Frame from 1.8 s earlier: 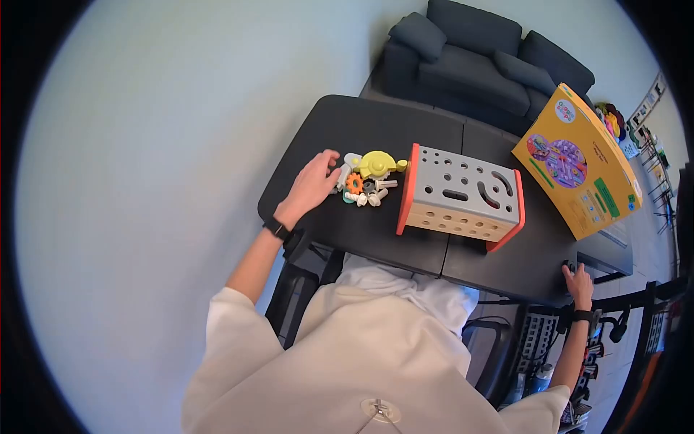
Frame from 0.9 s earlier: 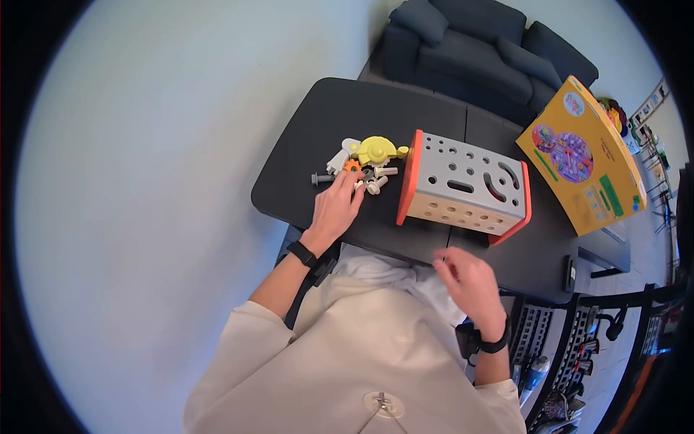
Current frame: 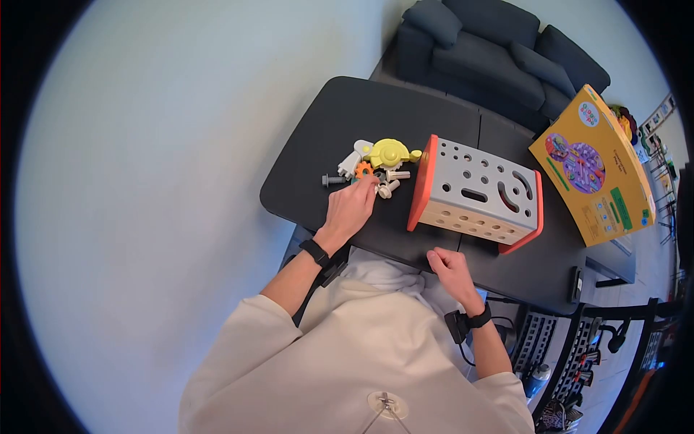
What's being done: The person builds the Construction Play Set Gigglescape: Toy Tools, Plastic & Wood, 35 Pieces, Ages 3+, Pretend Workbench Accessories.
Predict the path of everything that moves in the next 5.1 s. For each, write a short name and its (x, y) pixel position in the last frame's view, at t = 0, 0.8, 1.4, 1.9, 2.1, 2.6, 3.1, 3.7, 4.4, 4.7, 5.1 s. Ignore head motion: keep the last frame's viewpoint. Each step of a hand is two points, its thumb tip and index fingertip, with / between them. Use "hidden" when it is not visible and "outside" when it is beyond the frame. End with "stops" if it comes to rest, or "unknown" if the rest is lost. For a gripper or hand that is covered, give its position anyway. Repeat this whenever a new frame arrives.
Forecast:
wooden toy workbench with red ends: (476, 193) (476, 193) (476, 193) (476, 193) (478, 195) (486, 200) (486, 207) (485, 196) stops
white toy bolt: (373, 191) (373, 191) (371, 194) (404, 151) (407, 157) (414, 170) (420, 178) (425, 184) stops
white toy nut: hidden hidden hidden hidden hidden hidden hidden hidden (380, 188) (412, 196) (452, 236)
left hand: (374, 183)/(375, 180) (378, 190)/(371, 181) (380, 191)/(368, 184) (401, 155)/(396, 147) (394, 150)/(402, 147) (405, 162)/(413, 157) (414, 172)/(420, 162) (380, 170)/(387, 164) (375, 189)/(373, 185) (409, 202)/(405, 191) (444, 243)/(460, 222)
right hand: (428, 250)/(438, 264) (428, 251)/(435, 265) (426, 251)/(432, 264) (456, 228)/(445, 225) (476, 226)/(455, 229) (481, 228)/(467, 227) (482, 213)/(472, 203) (486, 193)/(472, 189) (466, 208)/(456, 202) (469, 222)/(467, 211) (446, 245)/(461, 228)

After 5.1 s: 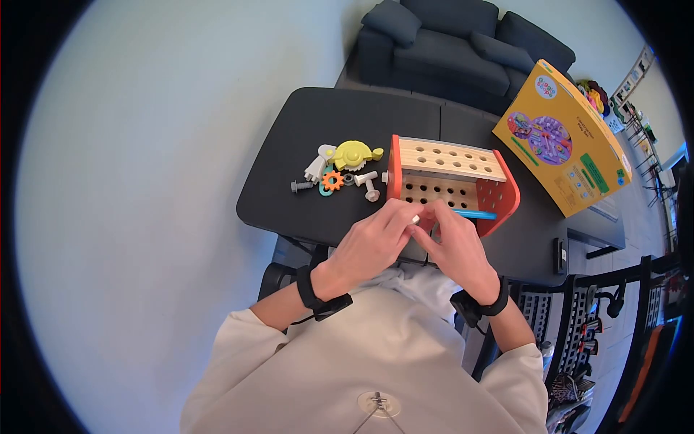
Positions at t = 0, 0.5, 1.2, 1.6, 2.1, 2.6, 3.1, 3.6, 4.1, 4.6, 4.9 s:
white toy nut: (414, 219) (413, 221) (408, 179) (404, 179) hidden hidden hidden hidden hidden hidden hidden
left hand: (408, 227)/(418, 204) (410, 230)/(417, 204) (376, 174)/(372, 171) (377, 178)/(374, 174) (375, 176)/(373, 173) (371, 179)/(368, 179) (372, 185)/(371, 174) (369, 183)/(367, 180) (369, 183)/(368, 176) (370, 185)/(370, 172) (373, 184)/(372, 172)
right hand: (411, 229)/(422, 211) (416, 223)/(416, 212) (416, 179)/(417, 172) (408, 181)/(408, 171) (402, 183)/(398, 172) (396, 187)/(395, 178) (397, 184)/(401, 190) (396, 185)/(393, 176) (396, 186)/(394, 181) stops

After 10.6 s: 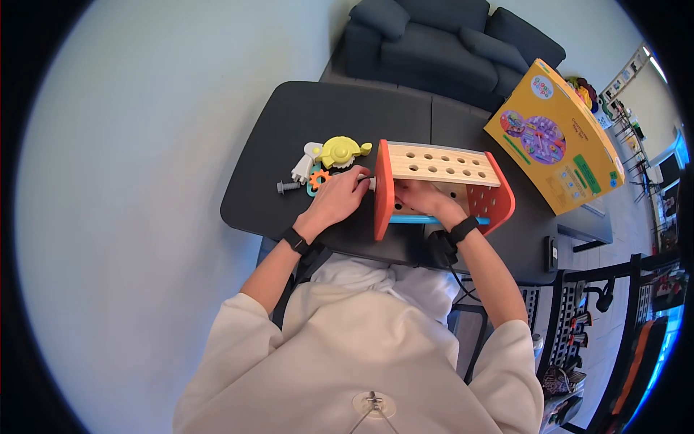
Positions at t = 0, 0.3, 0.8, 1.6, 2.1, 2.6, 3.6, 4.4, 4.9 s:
white toy bolt: (372, 183) (373, 184) (373, 184) (373, 184) (373, 183) (376, 172) (383, 148) stops
gray toy bolt: (287, 187) (287, 187) (287, 187) (287, 187) (287, 187) hidden hidden hidden (421, 236)
left hand: (366, 180)/(364, 172) (368, 181)/(366, 175) (370, 183)/(369, 175) (369, 183)/(368, 176) (368, 170)/(368, 159) (386, 170)/(385, 159) (370, 204)/(376, 180) (313, 190)/(292, 189) (422, 256)/(412, 244)
right hand: (386, 185)/(386, 183) (387, 187)/(385, 181) (391, 189)/(390, 189) (388, 184)/(388, 186) (394, 183)/(390, 175) (520, 170)/(515, 170) (506, 204)/(492, 206) (449, 254)/(448, 239) (424, 253)/(429, 236)

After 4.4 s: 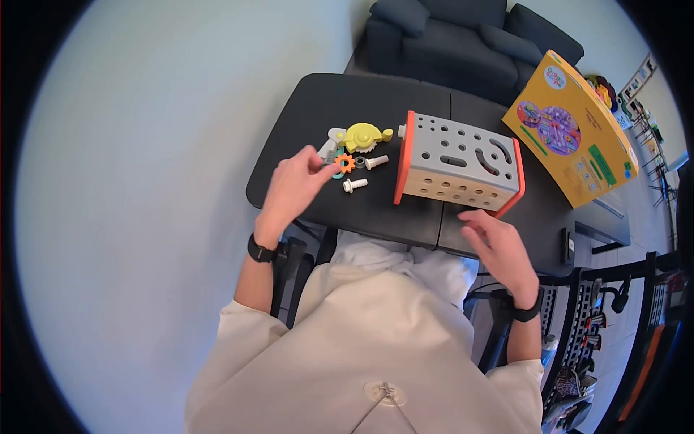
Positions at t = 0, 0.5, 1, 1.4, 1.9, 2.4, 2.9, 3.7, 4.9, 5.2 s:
white toy bolt: (402, 131) (402, 131) (402, 131) (402, 131) (402, 131) (402, 131) (402, 130) (462, 90) (470, 93) (466, 94)
gray toy bolt: hidden (439, 215) (480, 205) (479, 199) (479, 198) (479, 195) (478, 194) (500, 193) hidden hidden
dark gray toy nut: (359, 162) (359, 162) (359, 162) (361, 161) (363, 160) (375, 157) (400, 158) (467, 162) (534, 127) (469, 151)
left hand: (336, 167)/(316, 167) (438, 231)/(429, 220) (357, 163)/(360, 148) (361, 163)/(362, 149) (359, 161)/(358, 150) (374, 159)/(366, 150) (393, 180)/(391, 177) (457, 172)/(461, 144) (521, 136)/(522, 113) (457, 161)/(467, 133)
right hand: (464, 230)/(464, 216) (441, 230)/(445, 213) (482, 217)/(486, 205) (480, 208)/(488, 193) (482, 202)/(501, 175) (483, 201)/(498, 177) (482, 196)/(514, 168) (505, 193)/(502, 179) (479, 204)/(506, 182) (485, 203)/(508, 180)

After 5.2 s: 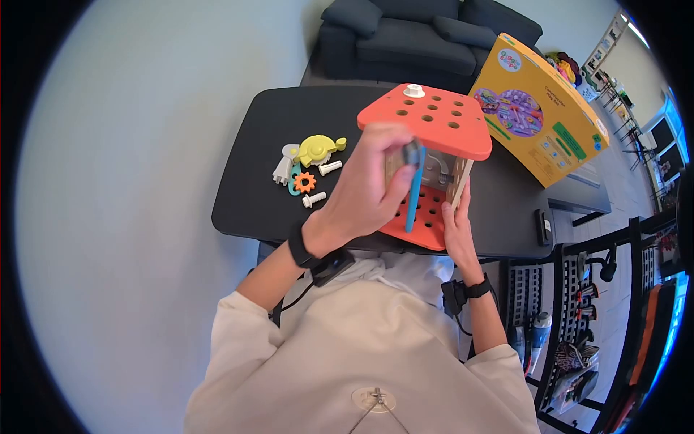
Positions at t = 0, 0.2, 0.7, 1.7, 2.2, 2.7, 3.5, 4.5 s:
dark gray toy nut: (412, 154) (391, 186) (408, 183) (436, 179) (435, 177) (434, 176) hidden hidden
left hand: (403, 166)/(407, 136) (387, 192)/(386, 173) (424, 183)/(423, 182) (434, 180)/(436, 164) (430, 182)/(431, 166) (429, 180)/(429, 167) (437, 179)/(437, 167) (436, 181)/(435, 168)
right hand: (446, 199)/(468, 172) (448, 198)/(468, 171) (444, 202)/(466, 173) (444, 202)/(465, 172) (440, 200)/(461, 171) (440, 205)/(460, 176) (463, 182)/(456, 182) (467, 179)/(460, 188)

